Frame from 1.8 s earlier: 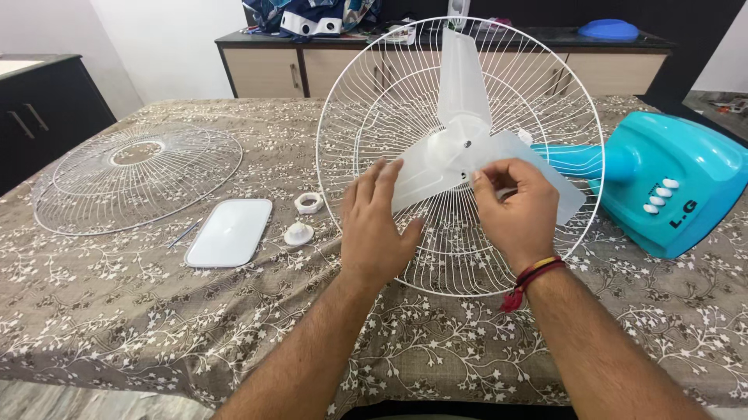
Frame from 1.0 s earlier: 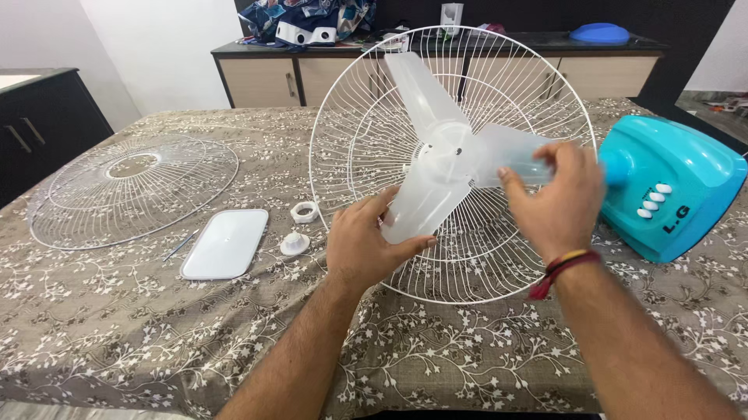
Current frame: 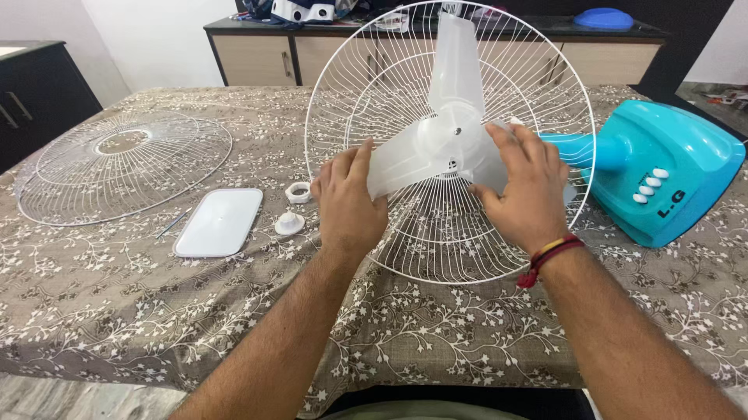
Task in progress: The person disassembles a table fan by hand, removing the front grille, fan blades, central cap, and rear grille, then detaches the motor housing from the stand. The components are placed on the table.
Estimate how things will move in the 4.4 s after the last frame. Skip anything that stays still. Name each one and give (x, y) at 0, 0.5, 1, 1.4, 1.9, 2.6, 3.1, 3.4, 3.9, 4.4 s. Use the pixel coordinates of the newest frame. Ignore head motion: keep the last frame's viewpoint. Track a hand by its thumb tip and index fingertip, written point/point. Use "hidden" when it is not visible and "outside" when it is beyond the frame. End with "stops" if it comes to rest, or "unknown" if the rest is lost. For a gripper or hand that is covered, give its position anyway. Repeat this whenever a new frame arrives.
left hand: (386, 197)/(367, 138) (428, 209)/(385, 151) (455, 226)/(415, 193) (404, 171)/(385, 122) (414, 203)/(382, 145) (429, 199)/(416, 183) (396, 171)/(373, 128) (400, 180)/(363, 126) (420, 194)/(376, 161) (450, 217)/(393, 176)
right hand: (474, 193)/(492, 125) (458, 185)/(481, 113) (458, 171)/(472, 156) (478, 163)/(476, 143) (503, 143)/(520, 145) (465, 160)/(479, 141) (482, 142)/(484, 131) (488, 141)/(489, 126) (513, 129)/(529, 139) (451, 173)/(452, 163)

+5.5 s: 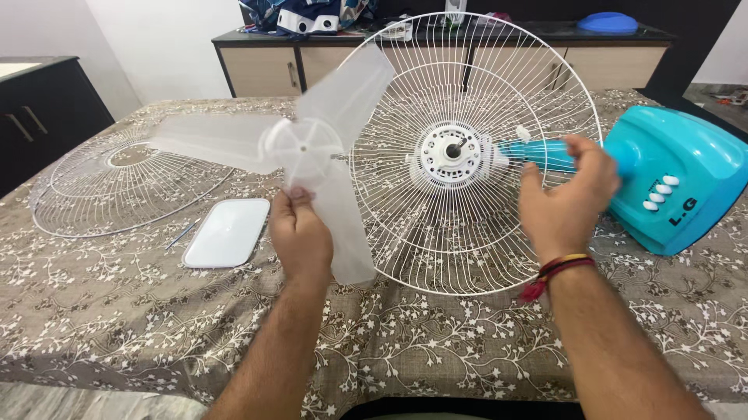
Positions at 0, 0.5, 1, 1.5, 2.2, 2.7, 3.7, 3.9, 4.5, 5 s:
translucent three-blade fan propeller: (303, 149) (317, 153) (317, 141) (245, 168) (293, 174) (320, 173) stops
white wire rear grille: (456, 153) (457, 147) (471, 143) stops
left hand: (296, 190)/(314, 194) (318, 193)/(333, 191) (311, 180)/(320, 179) (242, 198)/(243, 194) (297, 195)/(294, 191) (331, 212)/(325, 202) (167, 236)/(170, 230) (167, 233)/(167, 237) (274, 214)/(280, 207) (341, 231)/(334, 231)
right hand: (531, 171)/(566, 147) (565, 200)/(561, 194) (577, 196)/(574, 192) (579, 186)/(639, 179) (484, 222)/(501, 192) (478, 229)/(481, 215) (476, 232)/(474, 230) (476, 232)/(474, 229) (476, 230)/(475, 228) (473, 239)/(471, 235)

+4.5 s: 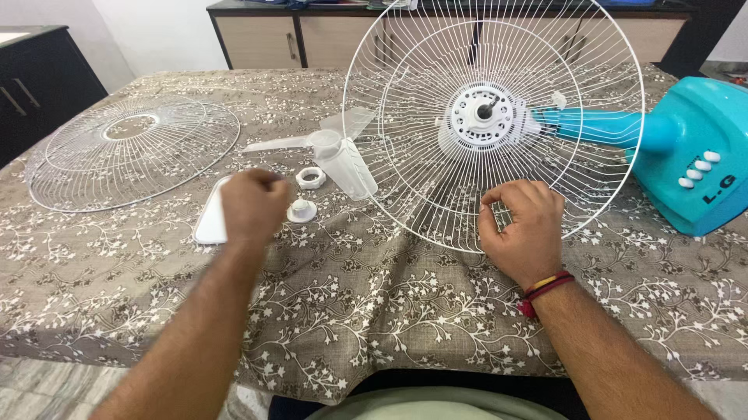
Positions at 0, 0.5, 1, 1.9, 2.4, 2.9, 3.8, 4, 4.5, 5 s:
white wire rear grille: (487, 114) (487, 114) (484, 116) (478, 118) (480, 123) (457, 135) (453, 143) stops
white plastic grille lock nut: (484, 113) (484, 113) (484, 113) (479, 115) (482, 122) (459, 135) stops
left hand: (278, 190)/(283, 184) (346, 209)/(339, 208) (382, 195)/(374, 175) (365, 186)/(352, 123) (378, 203)/(374, 176) (355, 206)/(348, 181) (421, 181)/(415, 117) (438, 182)/(421, 116) (434, 173)/(436, 118) (433, 172)/(434, 118)
right hand: (486, 209)/(485, 206) (483, 218)/(482, 214) (466, 209)/(476, 188) (459, 132)/(479, 107) (460, 137)/(476, 112) (437, 145)/(451, 117) (437, 159)/(447, 128) (438, 158)/(439, 125) (443, 162)/(474, 135) (443, 159)/(467, 134)

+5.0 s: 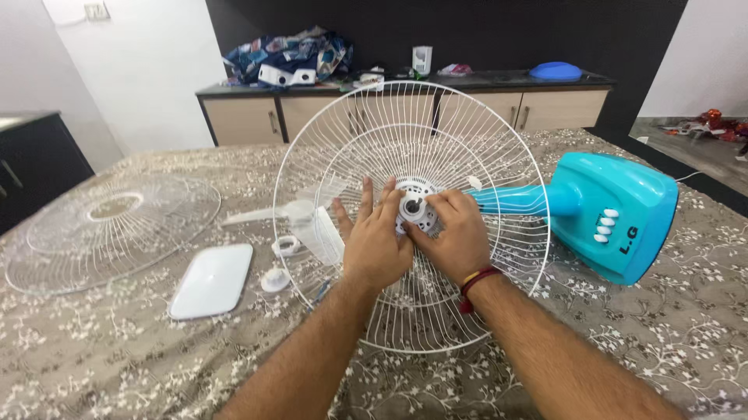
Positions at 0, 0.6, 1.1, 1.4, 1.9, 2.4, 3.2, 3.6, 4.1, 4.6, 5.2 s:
left hand: (401, 236)/(398, 189) (406, 233)/(396, 200) (406, 239)/(393, 198) (401, 233)/(391, 198) (322, 214)/(293, 180) (289, 215)/(287, 199) (296, 210)/(263, 175) (375, 235)/(398, 195) (405, 247)/(371, 191) (406, 237)/(371, 189) (409, 242)/(373, 192)
right hand: (408, 224)/(427, 201) (417, 225)/(422, 196) (419, 228)/(422, 195) (418, 222)/(420, 189) (523, 185)/(557, 155) (538, 200)/(530, 205) (503, 202)/(512, 189) (395, 234)/(408, 195) (416, 228)/(411, 198) (418, 227)/(417, 199) (399, 223)/(399, 199)

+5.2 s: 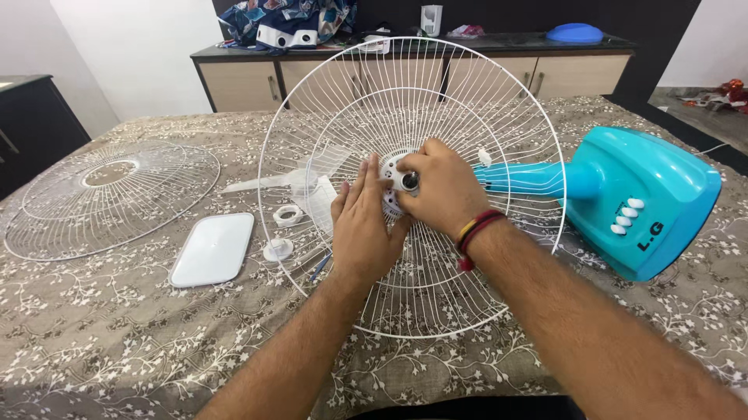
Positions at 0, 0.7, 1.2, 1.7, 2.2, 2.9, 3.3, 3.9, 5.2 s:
left hand: (411, 213)/(375, 159) (410, 218)/(377, 160) (410, 216)/(375, 161) (408, 218)/(391, 175) (406, 217)/(395, 180) (404, 216)/(378, 164) (405, 219)/(381, 164) stops
right hand: (401, 192)/(403, 168) (418, 195)/(391, 187) (402, 201)/(402, 165) (421, 190)/(403, 165) (417, 197)/(401, 166) (409, 206)/(394, 181) (416, 196)/(395, 170) (402, 194)/(405, 169) (416, 196)/(416, 167)

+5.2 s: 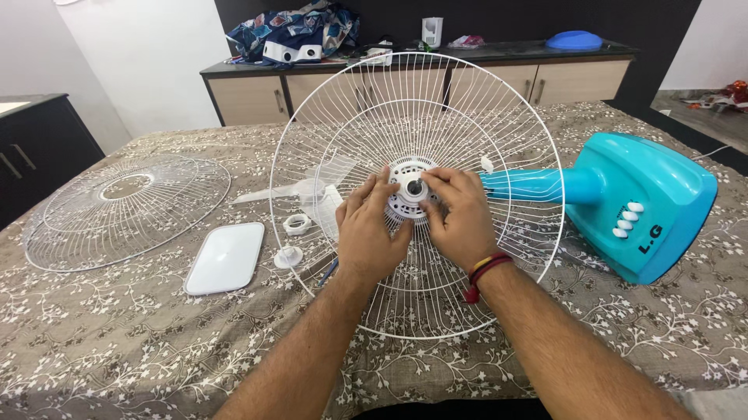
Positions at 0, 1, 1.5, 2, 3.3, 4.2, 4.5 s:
right hand: (423, 203)/(422, 176) (407, 207)/(406, 179) (417, 206)/(416, 173) (400, 204)/(417, 177) (419, 210)/(406, 183) (413, 206)/(418, 174) (405, 205)/(407, 177)

